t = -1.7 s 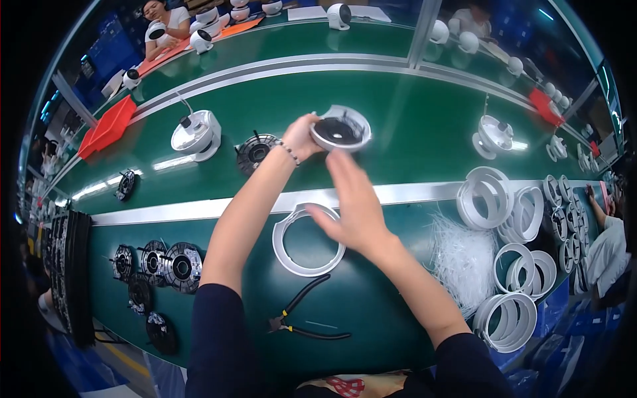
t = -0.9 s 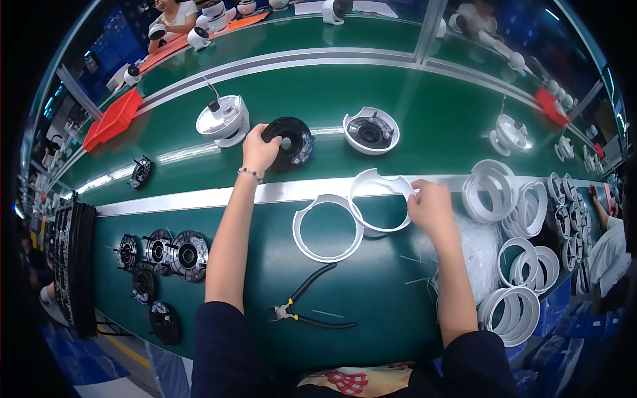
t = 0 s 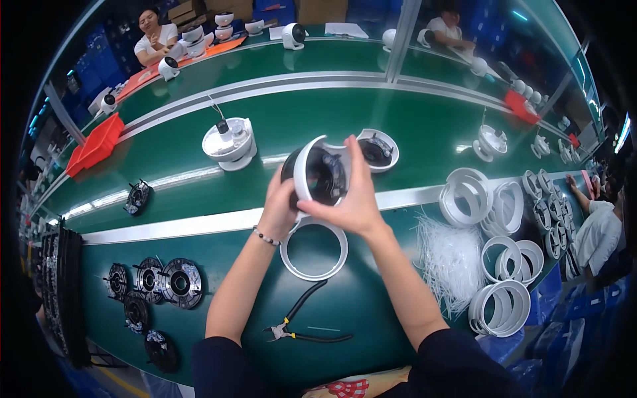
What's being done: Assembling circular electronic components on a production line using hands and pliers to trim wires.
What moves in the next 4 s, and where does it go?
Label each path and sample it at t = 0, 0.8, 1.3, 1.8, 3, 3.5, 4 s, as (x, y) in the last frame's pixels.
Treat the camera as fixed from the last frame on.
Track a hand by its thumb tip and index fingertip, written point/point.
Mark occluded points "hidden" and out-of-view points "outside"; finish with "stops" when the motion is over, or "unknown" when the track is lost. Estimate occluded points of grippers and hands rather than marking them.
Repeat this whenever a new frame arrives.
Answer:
black circuit disc: (315, 177) (264, 212) (257, 216) (223, 210) (194, 180) stops
white plastic ring: (324, 175) (278, 197) (265, 205) (224, 205) (193, 179) stops
white motor housing with wires: (230, 142) (230, 142) (230, 142) (230, 142) (273, 128) (271, 178) (278, 193)
black and yellow cutting pliers: (298, 323) (298, 323) (298, 323) (298, 323) (283, 320) (333, 158) (323, 153)
left hand: (295, 173)/(306, 161) (245, 172)/(282, 165) (234, 173)/(279, 174) (198, 192)/(228, 172) (263, 133)/(260, 127) (258, 189)/(250, 149) (267, 200)/(262, 155)
right hand: (305, 207)/(358, 139) (268, 233)/(306, 147) (263, 241)/(288, 157) (225, 243)/(236, 164) (300, 330)/(294, 315) (363, 180)/(346, 139) (361, 165)/(348, 147)

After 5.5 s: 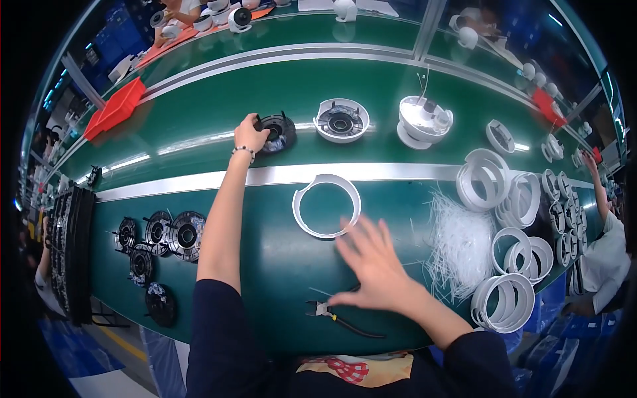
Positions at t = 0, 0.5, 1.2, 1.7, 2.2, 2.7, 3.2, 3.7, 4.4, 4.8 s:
black circuit disc: (274, 133) (273, 139) (300, 155) (307, 156) (314, 158) (315, 164) (340, 160) (334, 131) (374, 126) (374, 126)
white plastic ring: (326, 206) (322, 159) (307, 153) (308, 155) (312, 157) (313, 162) (334, 157) (332, 129) (375, 125) (375, 125)
white plastic ring: hidden hidden hidden hidden hidden hidden hidden (516, 298) (511, 292) (548, 265)
left hand: (267, 130)/(254, 114) (273, 141)/(267, 131) (252, 140)/(301, 131) (268, 141)/(307, 131) (268, 142)/(316, 135) (275, 136)/(321, 136) (301, 138)/(324, 136) (290, 116)/(304, 114) (210, 110)/(221, 103) (169, 177)/(166, 160)
right hand: (337, 296)/(343, 238) (312, 188)/(360, 131) (300, 187)/(336, 119) (301, 190)/(336, 120) (301, 189)/(340, 124) (310, 199)/(339, 125) (313, 190)/(357, 125) (359, 227)/(394, 179) (531, 306)/(536, 306) (528, 283)/(555, 263)

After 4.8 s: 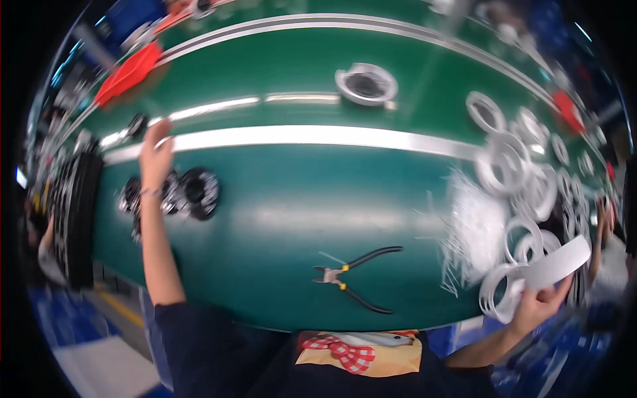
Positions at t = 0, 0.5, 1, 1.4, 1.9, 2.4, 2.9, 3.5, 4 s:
black circuit disc: (199, 192) (207, 192) (251, 157) (247, 134) (241, 139) (271, 151) (277, 157) (284, 164) (288, 175)
white plastic ring: (555, 264) (324, 151) (307, 136) (306, 125) (300, 113) (269, 150) (275, 152) (279, 161) (284, 175)
left hand: (172, 138)/(170, 121) (204, 178)/(203, 162) (237, 151)/(236, 139) (234, 141)/(224, 117) (237, 144)/(216, 124) (236, 132)/(268, 119) (244, 139)/(280, 123) (261, 130)/(293, 123) (252, 127)/(304, 130)
right hand: (533, 278)/(563, 263) (369, 192)/(368, 141) (324, 177)/(310, 107) (314, 158)/(301, 95) (296, 132)/(308, 77) (292, 191)/(258, 103) (286, 194)/(287, 99) (299, 201)/(287, 106) (309, 209)/(282, 118)

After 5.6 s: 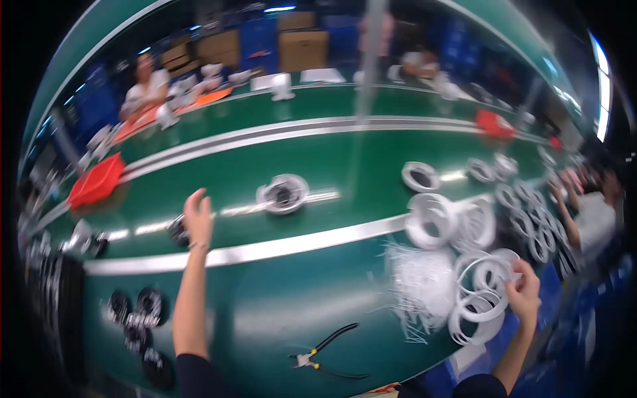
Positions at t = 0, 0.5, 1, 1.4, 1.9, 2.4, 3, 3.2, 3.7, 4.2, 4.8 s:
black circuit disc: (180, 231) (201, 220) (214, 223) (237, 213) (277, 221) (279, 229) (284, 248) (280, 238) (284, 247) (285, 249) (281, 246)
white plastic ring: (485, 289) (322, 268) (312, 286) (297, 266) (292, 223) (293, 219) (290, 236) (286, 234) (285, 244) (285, 247) (280, 245)
left hand: (206, 199)/(203, 191) (199, 215)/(196, 206) (204, 215)/(195, 208) (223, 217)/(220, 209) (266, 237)/(263, 206) (239, 218)/(276, 209) (251, 222)/(291, 218) (247, 213)/(286, 212) unknown
right hand: (504, 283)/(509, 265) (350, 269)/(349, 237) (327, 311)/(293, 255) (302, 287)/(302, 229) (282, 254)/(316, 192) (281, 253)/(318, 188) (288, 269)/(313, 191) (289, 271)/(301, 188) (294, 284)/(293, 199) (296, 284)/(291, 201) (287, 278)/(287, 204)

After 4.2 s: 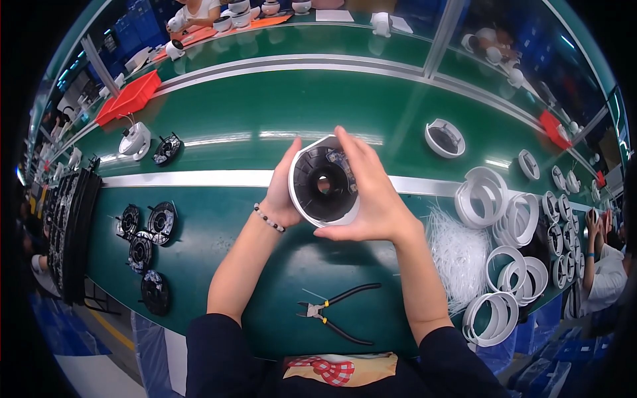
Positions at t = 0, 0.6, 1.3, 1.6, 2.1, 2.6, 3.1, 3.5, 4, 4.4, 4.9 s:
black circuit disc: (324, 184) (320, 180) (328, 161) (343, 156) (323, 141) (333, 127) stops
white plastic ring: (324, 182) (319, 179) (330, 160) (345, 155) (324, 140) (333, 126) stops
black circuit disc: (167, 149) (167, 149) (167, 149) (167, 149) (167, 149) (167, 149) (214, 142) (287, 129) (363, 181) (269, 178) (229, 174)
white plastic ring: hidden hidden hidden hidden hidden hidden (495, 330) (495, 330) (488, 318) (482, 251) (324, 210)
left hand: (297, 139)/(341, 144) (299, 147)/(332, 145) (309, 145)/(331, 140) (314, 137)/(318, 156) (294, 123)/(311, 134) (263, 113)/(260, 122) (220, 147)/(207, 148) (231, 120)/(233, 119) (284, 153)/(286, 146) (284, 177)/(271, 152) (277, 174)/(253, 153)
right hand: (326, 228)/(346, 129) (317, 218)/(339, 133) (355, 158)/(368, 136) (385, 142)/(362, 153) (382, 141)/(376, 142) (371, 144)/(373, 141) (414, 266)/(416, 226) (487, 339)/(505, 319) (514, 318)/(518, 316) (514, 250)/(512, 239) (321, 256)/(322, 249)

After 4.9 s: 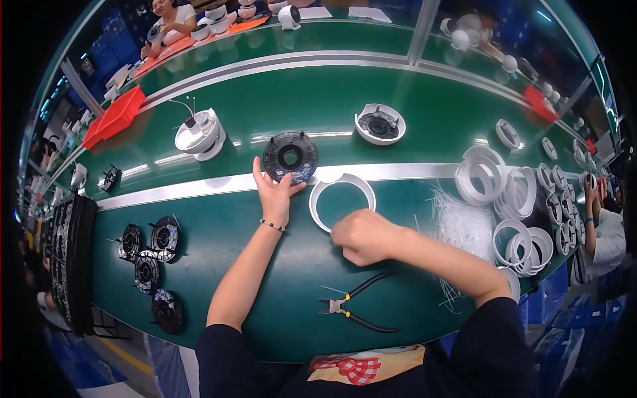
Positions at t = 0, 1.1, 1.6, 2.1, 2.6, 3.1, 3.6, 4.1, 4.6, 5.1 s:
black circuit disc: (290, 158) (280, 225) (309, 189) (319, 193) (320, 194) (319, 193) (318, 193) (310, 200) (300, 197) (298, 200)
white plastic ring: (342, 203) (317, 183) (321, 179) (321, 178) (313, 192) (316, 190) (313, 195) (307, 197) (299, 195) (298, 194)
left hand: (289, 174)/(259, 157) (280, 189)/(287, 181) (266, 172)/(310, 160) (266, 171)/(316, 165) (276, 170)/(320, 163) (278, 167)/(322, 165) (278, 165)/(325, 164) (279, 167)/(315, 163) (255, 145)/(309, 142) (249, 149)/(308, 147)
right hand: (347, 248)/(348, 242) (310, 201)/(326, 144) (312, 203)/(333, 133) (319, 213)/(333, 135) (313, 230)/(318, 149) (319, 226)/(322, 146) (316, 231)/(316, 151) (304, 231)/(317, 155) (316, 233)/(283, 148) (310, 236)/(292, 140)

